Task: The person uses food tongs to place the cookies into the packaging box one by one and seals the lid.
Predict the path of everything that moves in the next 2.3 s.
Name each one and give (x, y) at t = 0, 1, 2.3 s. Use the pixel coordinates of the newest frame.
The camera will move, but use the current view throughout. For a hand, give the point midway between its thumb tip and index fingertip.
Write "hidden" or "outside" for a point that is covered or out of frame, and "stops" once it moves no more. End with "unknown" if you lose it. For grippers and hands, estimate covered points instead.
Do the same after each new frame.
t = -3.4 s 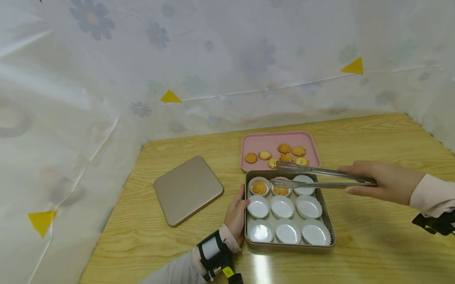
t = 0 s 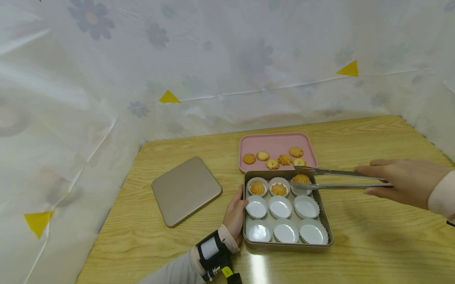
right hand: (365, 183) (352, 184) unknown

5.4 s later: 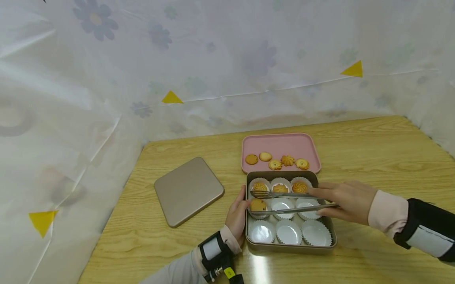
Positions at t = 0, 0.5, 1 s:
metal food tongs: (296, 202) (301, 192) hidden
right hand: (313, 203) (322, 193) unknown

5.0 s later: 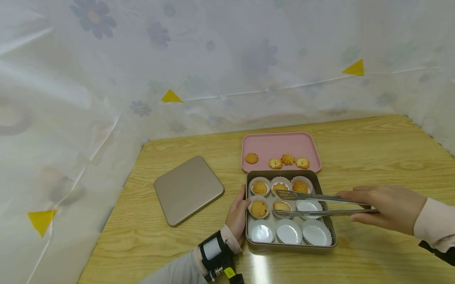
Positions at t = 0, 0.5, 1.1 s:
metal food tongs: (324, 206) (325, 195) (303, 162)
right hand: (347, 209) (347, 196) (321, 165)

